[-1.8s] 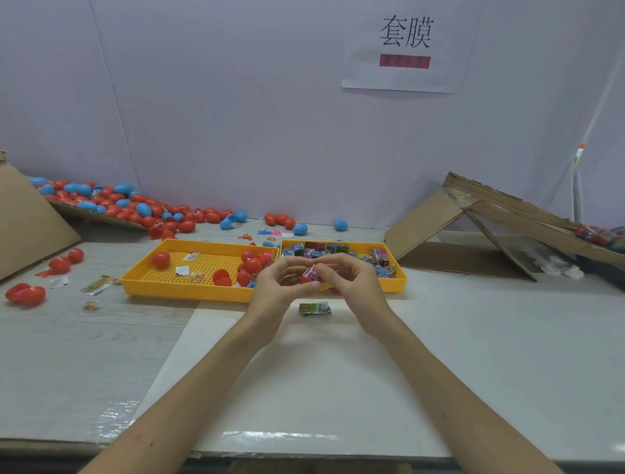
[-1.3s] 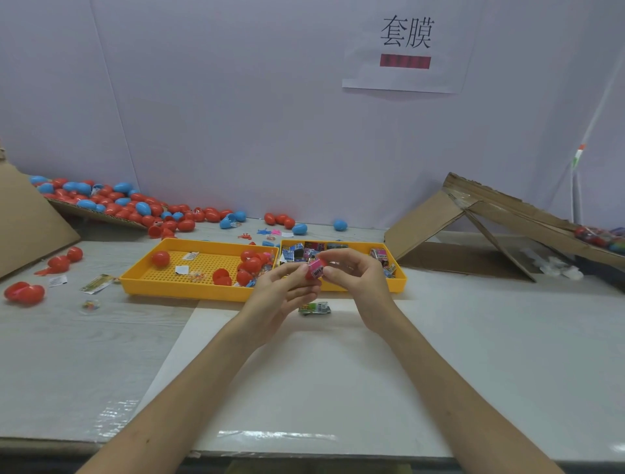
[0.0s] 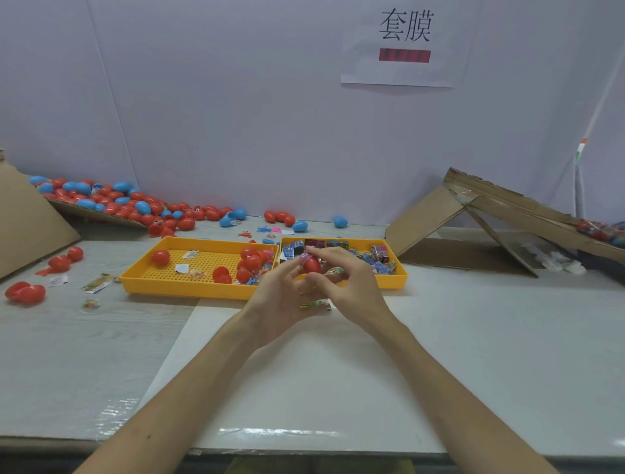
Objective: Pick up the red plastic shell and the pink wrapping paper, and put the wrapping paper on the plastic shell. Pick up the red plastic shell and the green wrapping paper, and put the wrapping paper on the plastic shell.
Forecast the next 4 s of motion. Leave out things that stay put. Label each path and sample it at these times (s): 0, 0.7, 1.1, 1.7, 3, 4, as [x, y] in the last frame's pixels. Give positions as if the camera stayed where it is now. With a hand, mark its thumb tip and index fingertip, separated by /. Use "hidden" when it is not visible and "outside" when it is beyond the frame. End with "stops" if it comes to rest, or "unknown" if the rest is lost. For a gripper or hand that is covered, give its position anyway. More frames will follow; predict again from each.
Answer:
left hand: [306, 256]/[334, 263] [306, 258]/[320, 261] [302, 253]/[314, 255] [301, 249]/[314, 264] [233, 275]/[230, 249] [243, 248]/[250, 242]
right hand: [310, 273]/[307, 245] [312, 270]/[312, 250] [317, 265]/[314, 250] [314, 266]/[314, 257] [319, 315]/[312, 304] [315, 313]/[306, 304]

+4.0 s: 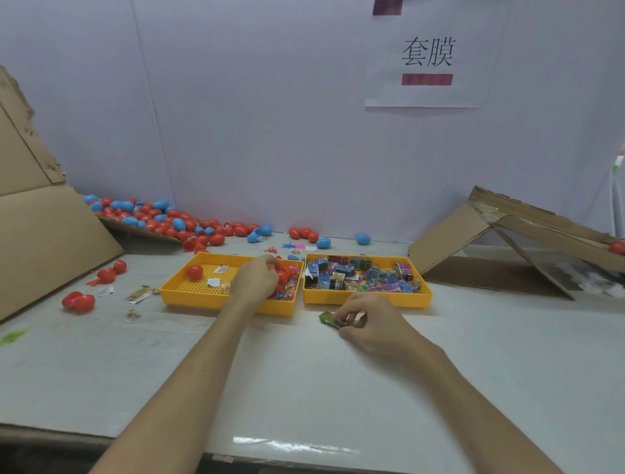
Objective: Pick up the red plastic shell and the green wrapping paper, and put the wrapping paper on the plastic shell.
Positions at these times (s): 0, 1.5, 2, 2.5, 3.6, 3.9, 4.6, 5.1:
red plastic egg shell: hidden [329, 310] [329, 314] [321, 297] [310, 302] [317, 308] [313, 306] [309, 302]
green wrapping sleeve: [331, 319] [340, 325] [365, 319] [349, 305] [336, 295] [340, 297] [337, 301] [331, 299]
left hand: [270, 265]/[277, 259] [338, 333]/[334, 311] [340, 332]/[336, 316] [328, 293]/[333, 300] [342, 299]/[332, 306] [344, 308]/[334, 306] [336, 303]/[337, 305] [334, 295]/[328, 306]
right hand: [339, 330]/[331, 320] [350, 331]/[345, 329] [378, 313]/[372, 315] [354, 297]/[350, 292] [333, 298]/[345, 297] [341, 297]/[340, 294] [337, 299]/[332, 293] [335, 302]/[339, 300]

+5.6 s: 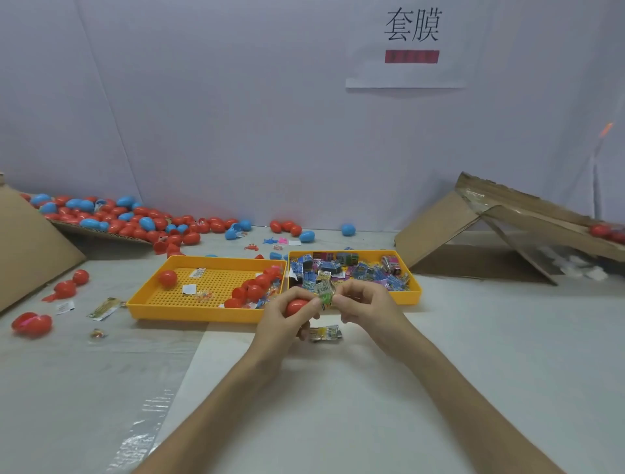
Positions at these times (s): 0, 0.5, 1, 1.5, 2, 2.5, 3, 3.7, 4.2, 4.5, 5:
red plastic egg shell: [298, 308] [296, 310] [294, 307] [296, 311] [286, 305] [286, 306] [299, 291] [307, 286] [311, 291] [312, 293] [314, 295]
left hand: [322, 300]/[321, 309] [318, 305]/[318, 312] [319, 299]/[316, 306] [325, 305]/[318, 315] [311, 297]/[307, 303] [308, 300]/[308, 306] [302, 286]/[313, 274] [307, 286]/[306, 272] [318, 296]/[312, 274] [317, 295]/[312, 279] [315, 296]/[311, 283]
right hand: [330, 300]/[333, 303] [324, 302]/[320, 311] [328, 298]/[330, 298] [324, 303]/[326, 302] [324, 301]/[323, 302] [323, 303]/[320, 304] [335, 293]/[326, 279] [343, 293]/[330, 280] [343, 294]/[331, 280] [335, 289]/[329, 284] [333, 295]/[334, 287]

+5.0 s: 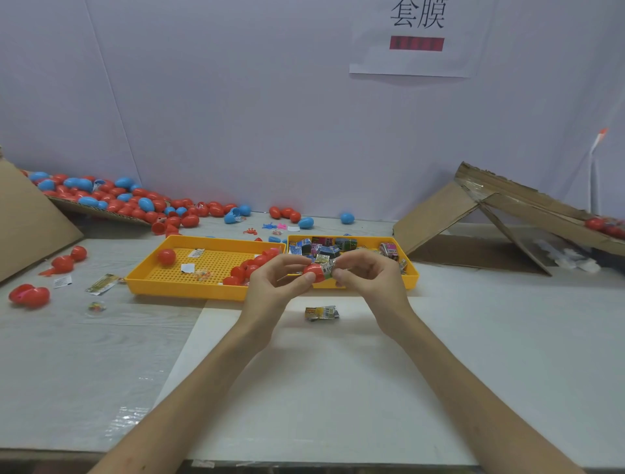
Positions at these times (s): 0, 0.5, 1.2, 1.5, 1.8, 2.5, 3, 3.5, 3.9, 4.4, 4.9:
red plastic egg shell: [313, 274] [314, 274] [314, 281] [315, 281] [315, 284] [315, 279] [314, 279] [314, 284] [313, 286] [312, 278] [315, 277]
green wrapping sleeve: [327, 269] [325, 271] [327, 281] [327, 281] [326, 284] [328, 281] [326, 281] [325, 284] [323, 283] [322, 270] [323, 269]
left hand: [314, 274]/[310, 261] [321, 277]/[320, 261] [325, 289]/[320, 272] [325, 288]/[322, 271] [323, 292]/[322, 272] [319, 285]/[319, 264] [319, 283]/[317, 266] [322, 288]/[320, 270] [322, 292]/[320, 274] [317, 280]/[312, 269] [319, 282]/[313, 270]
right hand: [332, 273]/[334, 265] [330, 273]/[333, 259] [327, 276]/[327, 273] [329, 276]/[327, 274] [327, 279]/[327, 277] [330, 276]/[329, 276] [326, 277]/[325, 274] [326, 279]/[324, 274] [324, 280]/[321, 277] [323, 272]/[329, 251] [312, 290]/[313, 270]

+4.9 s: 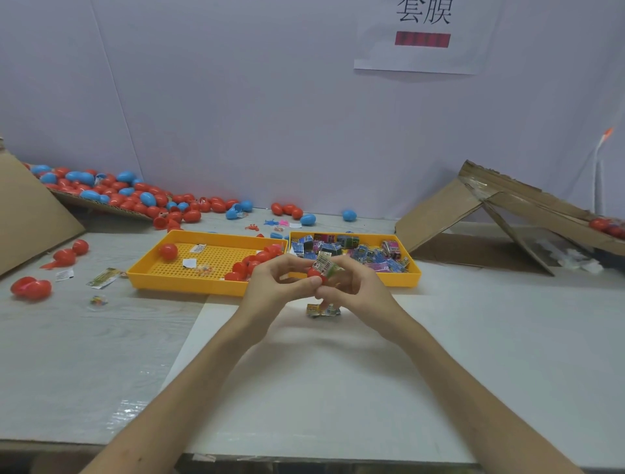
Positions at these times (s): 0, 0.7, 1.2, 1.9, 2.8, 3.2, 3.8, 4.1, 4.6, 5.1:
red plastic egg shell: [317, 274] [321, 271] [320, 268] [319, 268] [323, 273] [324, 275] [325, 285] [325, 286] [325, 278] [320, 267]
green wrapping sleeve: [325, 266] [322, 264] [319, 263] [318, 268] [322, 274] [324, 277] [325, 283] [325, 282] [330, 277] [324, 267]
left hand: [321, 279]/[316, 267] [315, 274]/[318, 267] [312, 273]/[316, 264] [314, 275]/[319, 263] [320, 279]/[322, 258] [324, 284]/[325, 262] [331, 295]/[323, 262] [331, 297]/[323, 261] [321, 275]/[327, 262] [314, 260]/[326, 265]
right hand: [315, 287]/[315, 266] [321, 277]/[320, 268] [323, 274]/[320, 268] [327, 274]/[322, 267] [331, 266]/[324, 263] [331, 267]/[327, 268] [327, 271]/[329, 275] [328, 272]/[332, 279] [336, 272]/[334, 277] [328, 268]/[327, 265]

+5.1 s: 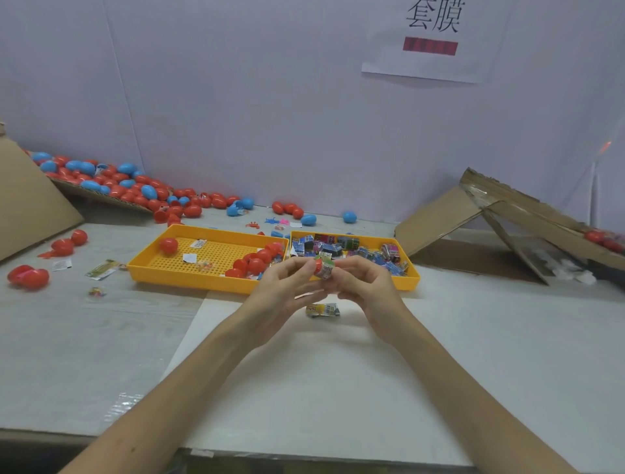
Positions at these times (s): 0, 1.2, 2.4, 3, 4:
red plastic egg shell: [322, 268] [321, 272] [324, 273] [326, 275] [345, 261]
green wrapping sleeve: [326, 268] [326, 271] [330, 274] [328, 274] [348, 263]
left hand: [317, 261]/[328, 266] [315, 260]/[330, 261] [316, 263]/[328, 266] [322, 269]/[329, 267] [309, 269]/[322, 277]
right hand: [330, 269]/[328, 266] [329, 277]/[331, 271] [341, 264]/[333, 270] [333, 271]/[331, 264] [353, 256]/[346, 250]

